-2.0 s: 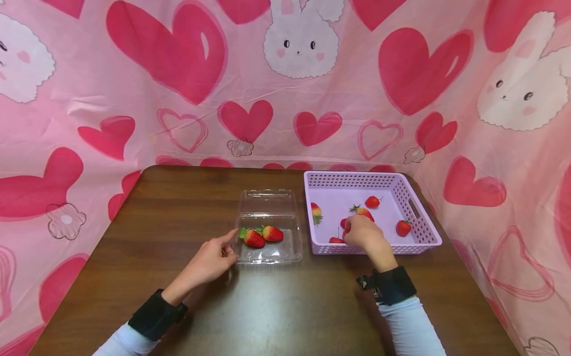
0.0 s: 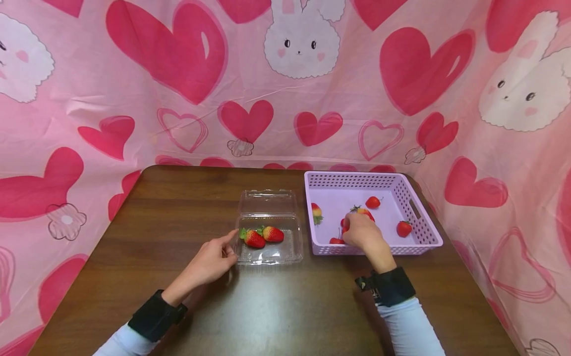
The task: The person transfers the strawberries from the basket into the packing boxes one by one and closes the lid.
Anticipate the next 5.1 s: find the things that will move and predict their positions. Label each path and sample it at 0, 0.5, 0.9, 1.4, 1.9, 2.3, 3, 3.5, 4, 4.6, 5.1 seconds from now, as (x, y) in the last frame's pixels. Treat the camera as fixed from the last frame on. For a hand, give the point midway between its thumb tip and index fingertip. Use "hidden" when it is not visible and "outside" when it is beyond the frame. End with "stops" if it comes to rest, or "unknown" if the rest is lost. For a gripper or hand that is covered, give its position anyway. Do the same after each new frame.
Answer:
small round red strawberry with thin stem: hidden (344, 224) (342, 223) (338, 222) (333, 219) (328, 217) (319, 217) (309, 218) (300, 224) (290, 230) (286, 234)
right hand: (344, 234) (342, 229) (340, 225) (336, 223) (331, 221) (327, 218) (318, 217) (306, 221) (295, 227) (285, 234) (283, 238)

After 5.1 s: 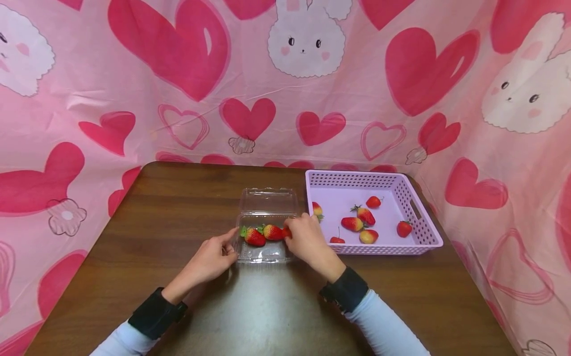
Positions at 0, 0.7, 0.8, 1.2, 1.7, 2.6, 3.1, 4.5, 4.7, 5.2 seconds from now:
right hand: (283, 236) (284, 236) (284, 237) (284, 237) (284, 233) (292, 226) (301, 224) (329, 233) (331, 234) (330, 238)

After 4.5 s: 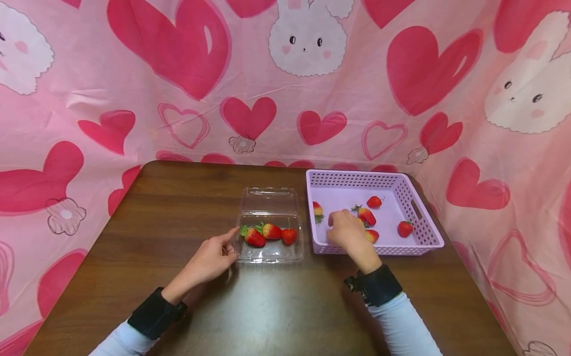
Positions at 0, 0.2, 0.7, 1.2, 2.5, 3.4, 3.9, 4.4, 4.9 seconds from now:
small round red strawberry with thin stem: (338, 241) (338, 241) (338, 241) (338, 241) (334, 240) (332, 237) (330, 226) (327, 220) (326, 217)
right hand: (330, 233) (331, 234) (331, 238) (335, 240) (333, 241) (331, 234) (330, 224) (328, 217) (326, 214)

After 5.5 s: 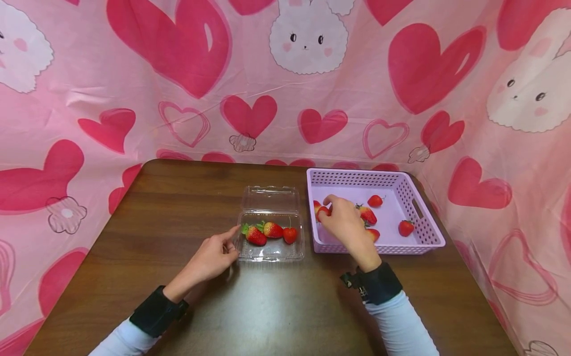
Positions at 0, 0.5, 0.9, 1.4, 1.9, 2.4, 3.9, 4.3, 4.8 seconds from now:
small round red strawberry with thin stem: (323, 214) (318, 214) (313, 214) (303, 216) (295, 223) (291, 230) (287, 242) stops
right hand: (323, 210) (318, 211) (311, 212) (299, 218) (291, 223) (285, 233) (285, 247) stops

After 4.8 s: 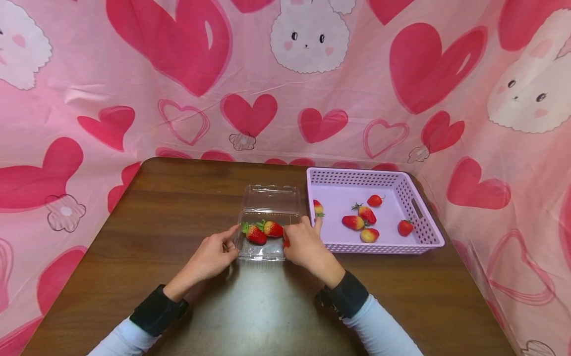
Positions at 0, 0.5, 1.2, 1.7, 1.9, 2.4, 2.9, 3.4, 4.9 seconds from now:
right hand: (285, 249) (287, 251) (285, 249) (284, 235) (285, 231) (299, 223) (312, 219) (325, 217) (345, 222)

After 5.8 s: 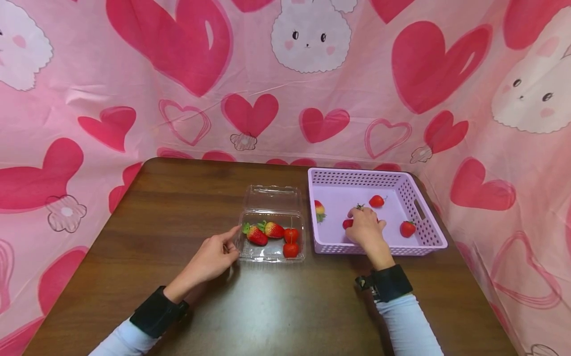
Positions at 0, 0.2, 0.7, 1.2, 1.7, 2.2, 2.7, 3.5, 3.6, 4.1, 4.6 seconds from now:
large red and yellow strawberry: (349, 224) (349, 225) (347, 226) (347, 223) (344, 221) (343, 217) (338, 214) (333, 212) (332, 211) (327, 211) (321, 212)
right hand: (349, 226) (349, 227) (348, 229) (348, 223) (346, 222) (343, 218) (338, 216) (333, 214) (332, 213) (326, 213) (319, 213)

